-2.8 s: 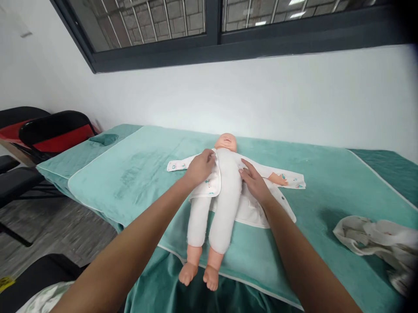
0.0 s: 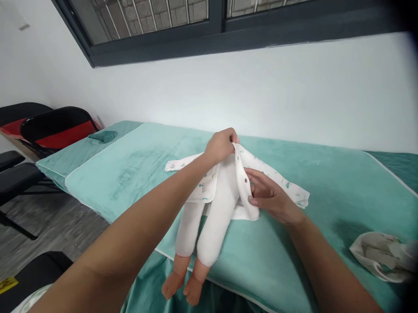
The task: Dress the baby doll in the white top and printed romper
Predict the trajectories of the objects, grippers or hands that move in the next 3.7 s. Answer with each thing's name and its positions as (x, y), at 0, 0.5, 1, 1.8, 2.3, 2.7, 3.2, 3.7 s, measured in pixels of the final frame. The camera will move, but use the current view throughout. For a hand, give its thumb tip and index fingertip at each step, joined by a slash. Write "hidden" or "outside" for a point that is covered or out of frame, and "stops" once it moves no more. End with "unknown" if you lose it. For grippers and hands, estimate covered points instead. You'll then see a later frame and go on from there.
white printed baby top: (232, 174) (225, 179) (221, 180) (221, 182) (226, 181) stops
left hand: (231, 148)/(235, 145) (228, 150)/(222, 154) (199, 167)/(202, 167) (183, 205)/(186, 208) (176, 178)/(172, 163) (170, 167)/(173, 154) (168, 168)/(170, 157) (194, 180)/(202, 177)
right hand: (251, 201)/(242, 170) (245, 195)/(241, 189) (242, 221)/(241, 217) (240, 228)/(244, 238) (263, 193)/(260, 190) (261, 186)/(263, 183) (253, 187)/(256, 184) (241, 186)/(236, 185)

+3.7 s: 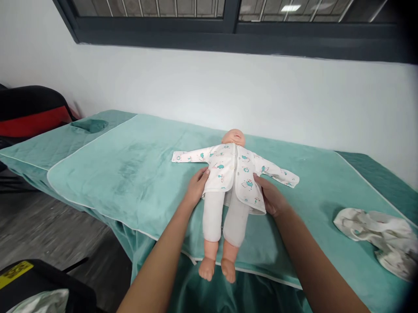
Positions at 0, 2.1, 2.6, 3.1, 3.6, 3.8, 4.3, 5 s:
baby doll: (229, 188) (231, 167) (231, 163) (236, 157) stops
white printed baby top: (234, 173) (234, 151) stops
left hand: (209, 170)/(213, 168) (181, 146)/(179, 145) (184, 149)/(177, 143) (178, 147)/(179, 138) (179, 149)/(180, 143) (179, 150)/(180, 145) (179, 151)/(181, 146) (209, 184)/(209, 178)
right hand: (251, 175)/(245, 176) (281, 149)/(275, 144) (285, 147)/(283, 143) (282, 149)/(289, 145) (243, 167)/(246, 161) (246, 163)/(244, 161) (246, 169)/(244, 172) (292, 230)/(291, 220)

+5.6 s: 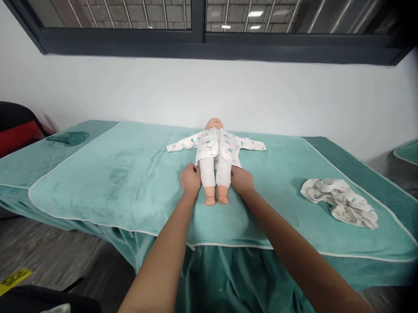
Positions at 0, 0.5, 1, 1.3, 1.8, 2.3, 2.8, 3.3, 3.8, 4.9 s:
printed romper pants: (340, 201) (340, 201) (334, 195) (305, 186) (199, 180) (202, 173) (187, 194) (187, 185) (196, 189) (210, 196)
left hand: (196, 167)/(197, 171) (196, 170)/(197, 174) (207, 187)/(205, 174) (218, 208)/(214, 186) (203, 189)/(198, 171) (181, 186)/(179, 170) (135, 146)/(153, 165) (173, 152)/(165, 153) (198, 174)/(192, 155) (206, 202)/(208, 185)
right hand: (230, 172)/(227, 171) (236, 179)/(232, 177) (322, 196)/(328, 186) (289, 183)/(282, 179) (192, 165)/(194, 173) (193, 135)/(200, 146) (194, 162)/(215, 163) (195, 204)/(207, 191) (194, 170)/(200, 174) (212, 159)/(205, 168)

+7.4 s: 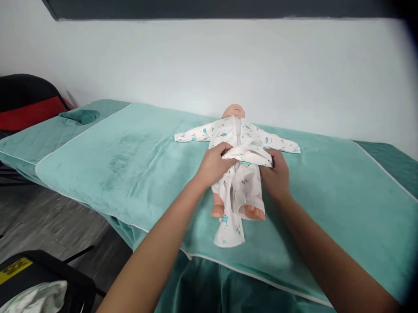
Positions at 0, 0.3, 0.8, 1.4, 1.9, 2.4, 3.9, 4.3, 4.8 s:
printed romper pants: (240, 187) (233, 191) (231, 188) (234, 184) (233, 183) (233, 188) (226, 205) (224, 194) (227, 189)
left hand: (236, 159)/(234, 157) (226, 161)/(227, 160) (225, 159)/(221, 162) (238, 166)/(234, 163) (231, 154)/(230, 160) (233, 162)/(233, 166) (206, 191)/(205, 191) (204, 165)/(203, 172) (186, 152)/(202, 164)
right hand: (261, 163)/(260, 157) (228, 169)/(229, 166) (230, 156)/(234, 156) (231, 152)/(223, 153) (230, 162)/(224, 159) (232, 175)/(222, 170) (225, 196)/(219, 188) (225, 180)/(218, 179) (233, 163)/(235, 164)

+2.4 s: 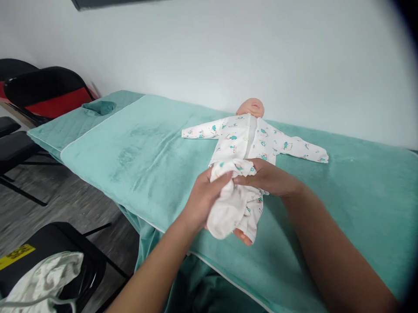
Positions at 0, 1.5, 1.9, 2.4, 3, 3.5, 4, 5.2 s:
printed romper pants: (235, 198) (226, 214) (226, 201) (228, 198) (236, 199) (236, 199) (231, 205) (233, 181)
left hand: (236, 172)/(237, 174) (205, 198)/(204, 196) (206, 167)/(205, 175) (186, 153)/(205, 165) (227, 144)/(227, 146) (209, 160)/(206, 155) (208, 190)/(209, 186) (224, 137)/(221, 140)
right hand: (234, 185)/(225, 176) (224, 207)/(220, 194) (227, 187)/(220, 185) (236, 171)/(241, 172) (269, 148)/(268, 159) (296, 168)/(295, 169) (261, 195)/(265, 193) (263, 145)/(264, 150)

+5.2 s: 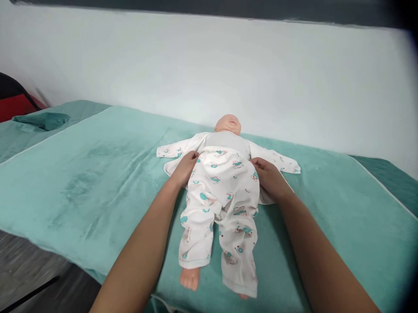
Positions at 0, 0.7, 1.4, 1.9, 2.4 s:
printed romper pants: (221, 209) (230, 205) (231, 208) (228, 211) (231, 201)
left hand: (206, 157)/(203, 160) (210, 156)/(212, 162) (208, 157)/(207, 155) (217, 155)/(214, 154) (205, 139)/(201, 142)
right hand: (247, 165)/(248, 168) (249, 170)/(256, 170) (250, 162)/(252, 163) (247, 160)/(249, 161) (238, 139)/(243, 141)

